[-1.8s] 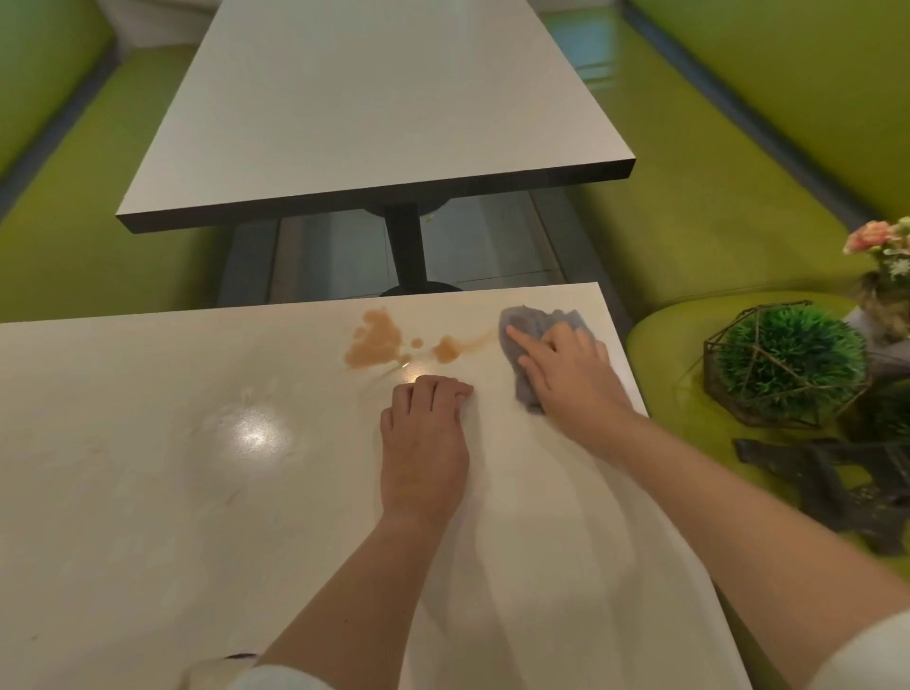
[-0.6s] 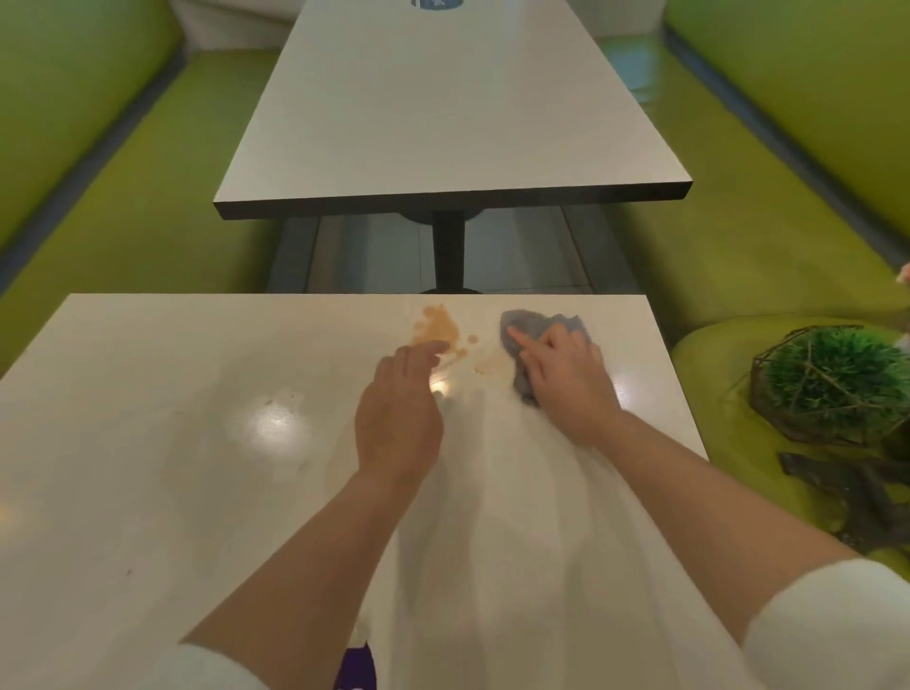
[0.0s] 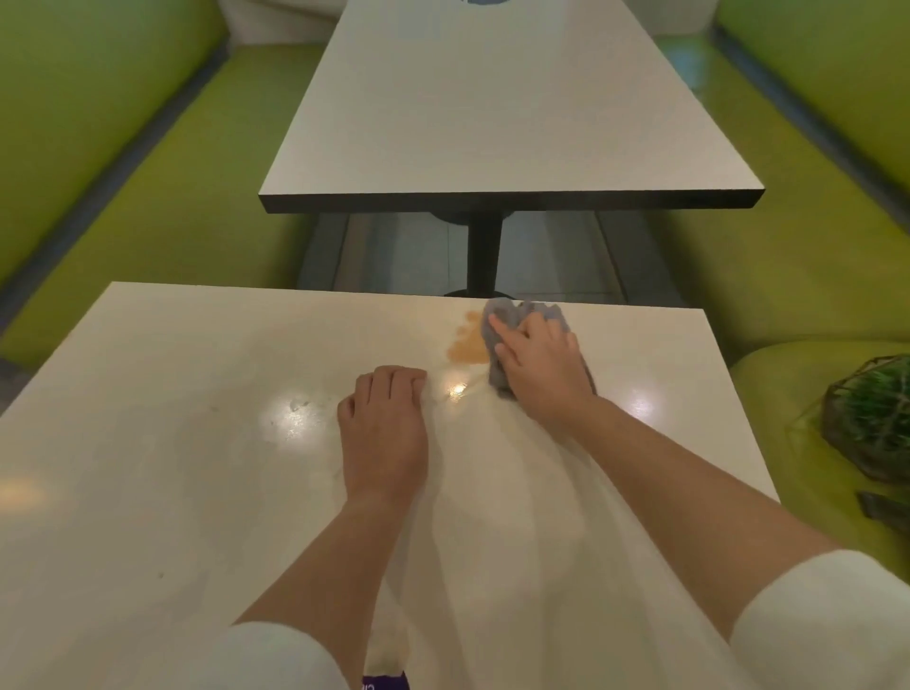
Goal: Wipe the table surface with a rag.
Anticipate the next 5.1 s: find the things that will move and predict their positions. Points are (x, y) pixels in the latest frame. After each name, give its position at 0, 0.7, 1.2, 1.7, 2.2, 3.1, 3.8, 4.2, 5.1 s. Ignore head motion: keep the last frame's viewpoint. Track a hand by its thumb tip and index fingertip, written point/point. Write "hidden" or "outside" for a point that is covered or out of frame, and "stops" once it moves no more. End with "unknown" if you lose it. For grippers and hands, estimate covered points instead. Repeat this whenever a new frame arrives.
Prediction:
gray cleaning rag: (526, 341) (494, 330) (475, 368) (488, 368) (518, 358) (503, 320) (557, 338) (496, 399) (595, 440)
left hand: (402, 391)/(416, 379) (397, 391)/(412, 379) (399, 387)/(411, 377) (397, 388)/(407, 381) (396, 383)/(405, 380) (397, 387)/(408, 382) (396, 387)/(407, 384) (398, 383)/(407, 379) (418, 409)/(419, 394)
right hand: (508, 334)/(498, 307) (472, 322)/(456, 304) (456, 369)/(439, 340) (471, 366)/(454, 338) (492, 352)/(484, 323) (473, 315)/(473, 290) (538, 336)/(527, 310) (475, 401)/(456, 369) (569, 438)/(556, 401)

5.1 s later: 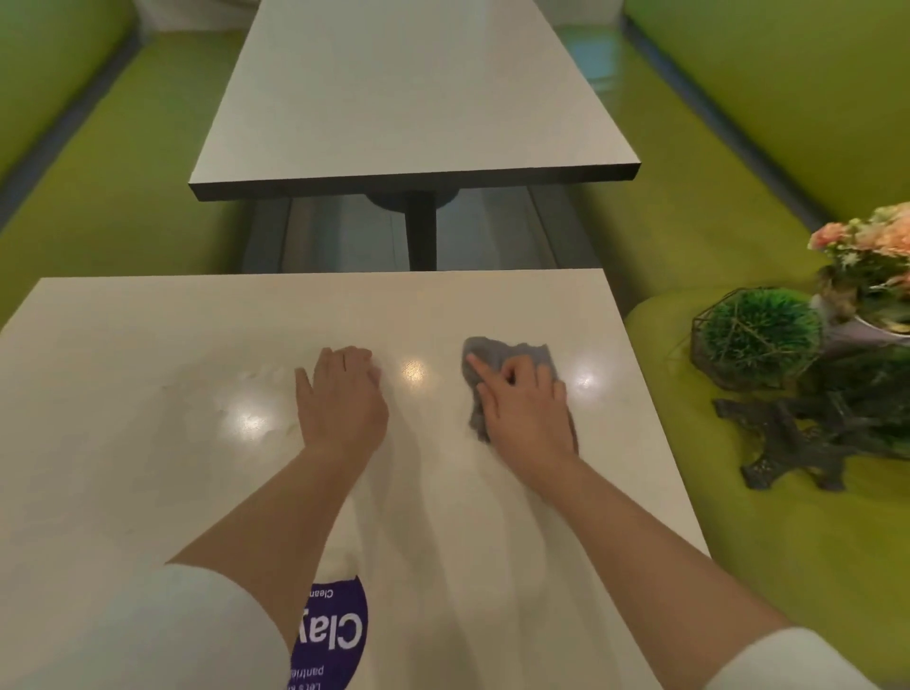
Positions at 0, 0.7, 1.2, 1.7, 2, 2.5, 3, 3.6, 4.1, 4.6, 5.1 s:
gray cleaning rag: (512, 381) (506, 448) (475, 458) (468, 394) (494, 304) (510, 326) (578, 302) (584, 293) (460, 331) (538, 354) (565, 379)
left hand: (358, 369)/(360, 358) (369, 460)/(377, 443) (365, 462)/(371, 450) (378, 458)/(387, 450) (385, 373)/(398, 351) (413, 369)/(395, 332) (414, 367)/(396, 331) (414, 364)/(395, 327) (402, 354)/(381, 332) (304, 442)/(332, 400) (301, 486)/(309, 467)
right hand: (490, 381)/(479, 353) (481, 458)/(460, 423) (468, 530)/(469, 487) (494, 374)/(493, 383) (523, 251)/(515, 251) (499, 318)/(504, 297) (550, 300)/(573, 274) (567, 291)/(568, 265) (438, 340)/(441, 304) (513, 359)/(535, 324) (545, 385)/(553, 348)

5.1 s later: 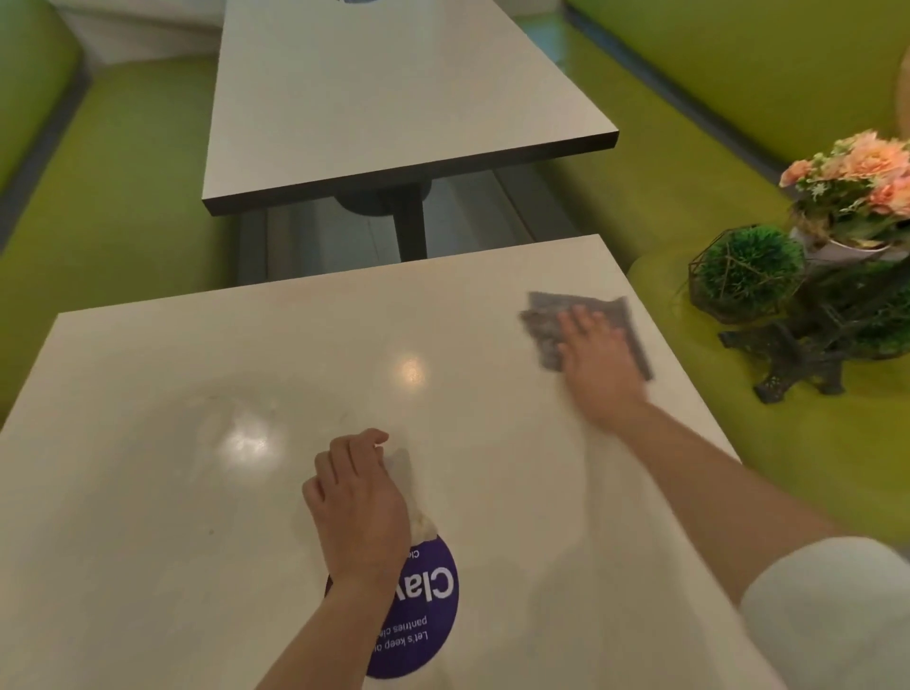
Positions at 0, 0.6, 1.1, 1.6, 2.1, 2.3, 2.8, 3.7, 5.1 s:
gray cleaning rag: (584, 334) (505, 400) (514, 467) (733, 479) (524, 581) (750, 562) outside outside outside
left hand: (364, 464)/(369, 446) (362, 459)/(360, 451) (377, 449)/(364, 440) (373, 610)/(395, 530) (370, 621)/(393, 532) (370, 640)/(381, 570) outside outside outside
right hand: (567, 342)/(568, 308) (488, 417)/(486, 375) (491, 488)/(492, 438) (714, 485)/(722, 440) (510, 621)/(496, 538) (730, 576)/(729, 515) outside outside outside

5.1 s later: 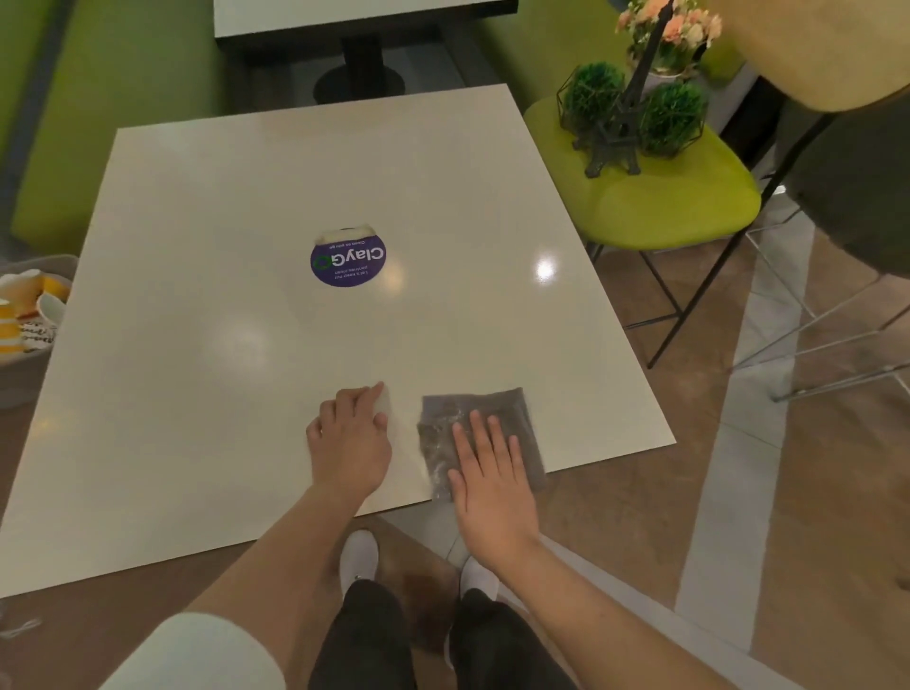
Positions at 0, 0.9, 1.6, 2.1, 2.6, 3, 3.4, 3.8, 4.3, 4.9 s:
gray cleaning rag: (479, 442) (259, 463) (225, 474) (418, 399) (321, 373) (312, 334) (332, 322) (309, 313) (359, 278) (261, 257)
left hand: (373, 411)/(371, 379) (180, 459)/(204, 429) (133, 468)/(152, 433) (184, 414)/(197, 387) (172, 373)/(193, 350) (172, 347)/(186, 332) (186, 329)/(195, 313) (173, 320)/(183, 298) (161, 293)/(173, 270) (147, 268)/(161, 248)
right hand: (459, 465)/(465, 429) (223, 490)/(245, 443) (189, 495)/(215, 451) (386, 398)/(418, 370) (298, 389)/(312, 357) (281, 345)/(305, 316) (309, 337)/(321, 311) (280, 325)/(302, 304) (335, 283)/(358, 258) (240, 267)/(256, 246)

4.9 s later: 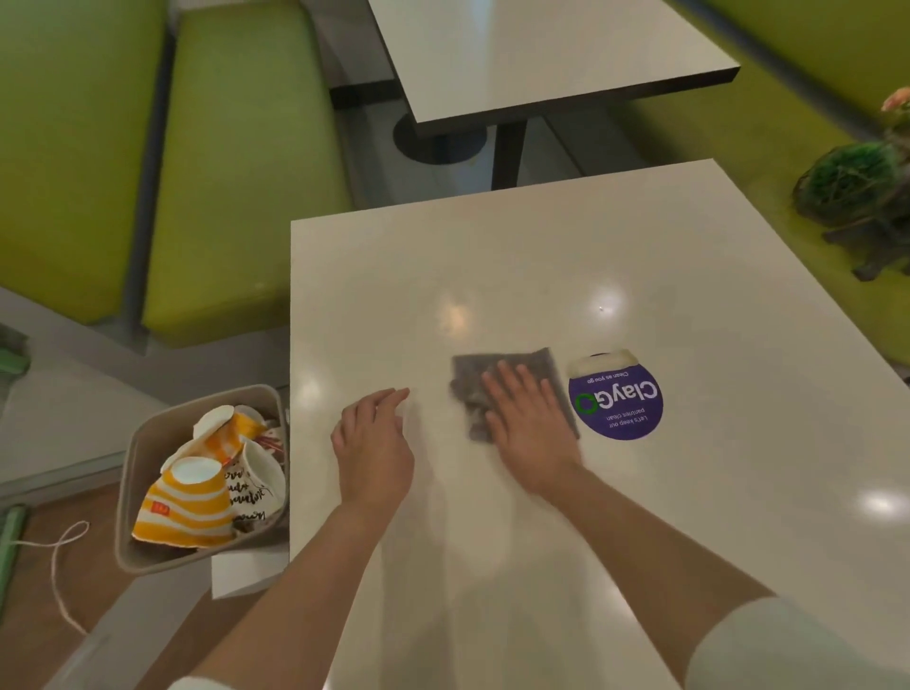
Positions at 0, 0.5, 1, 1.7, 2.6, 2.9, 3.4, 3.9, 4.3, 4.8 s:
gray cleaning rag: (510, 396) (467, 369) (442, 332) (468, 292) (515, 237) (526, 218) (541, 202) (457, 224) (555, 203) (454, 221)
left hand: (390, 420)/(399, 390) (378, 381)/(386, 362) (386, 358)/(392, 329) (394, 304)/(392, 273) (403, 288)/(394, 269) (404, 289)/(396, 269) (402, 289)/(394, 270) (404, 287)/(397, 268) (407, 287)/(398, 276) (367, 259)/(378, 258)
right hand: (494, 413)/(494, 377) (449, 384)/(447, 347) (427, 342)/(420, 313) (453, 301)/(445, 276) (499, 240)/(497, 216) (503, 214)/(513, 192) (526, 204)/(525, 183) (438, 235)/(430, 215) (528, 200)/(538, 179) (435, 228)/(432, 207)

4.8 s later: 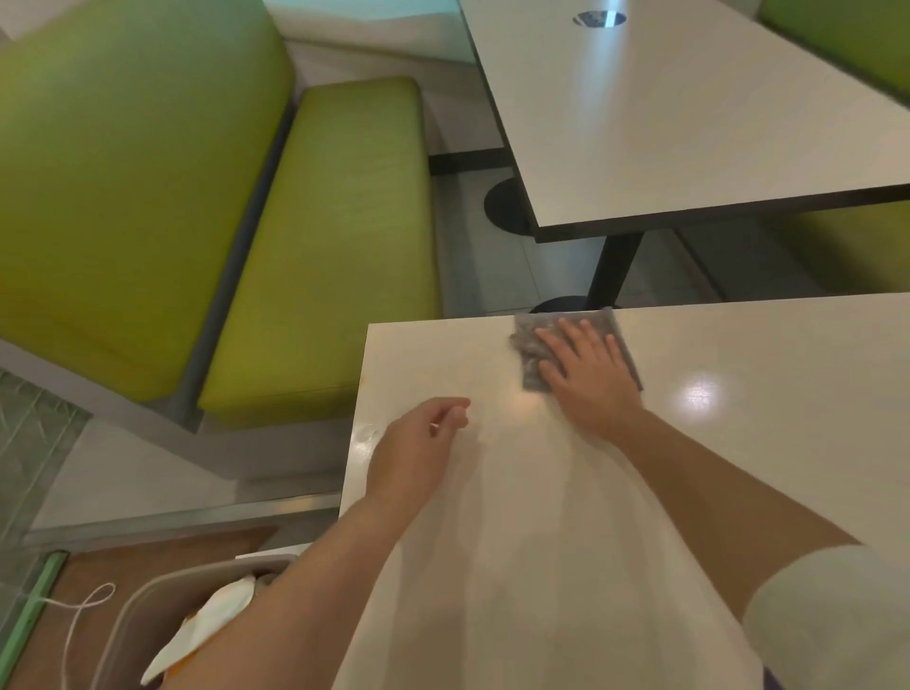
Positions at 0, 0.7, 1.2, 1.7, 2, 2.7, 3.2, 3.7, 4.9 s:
gray cleaning rag: (573, 350) (476, 364) (387, 357) (380, 364) (445, 336) (378, 439) (589, 458) (484, 514) (519, 634)
left hand: (457, 405)/(470, 401) (363, 430)/(361, 411) (361, 430)/(359, 410) (363, 431)/(363, 413) (361, 429)/(363, 408) (309, 423)/(336, 439) (325, 454)/(350, 498) (324, 492)/(346, 518) (316, 576)/(314, 628)
right hand: (547, 359)/(543, 327) (453, 372)/(447, 341) (359, 366)/(344, 350) (344, 382)/(340, 351) (417, 333)/(418, 307) (334, 455)/(340, 419) (556, 453)/(569, 416) (454, 525)/(454, 475) (475, 654)/(493, 587)

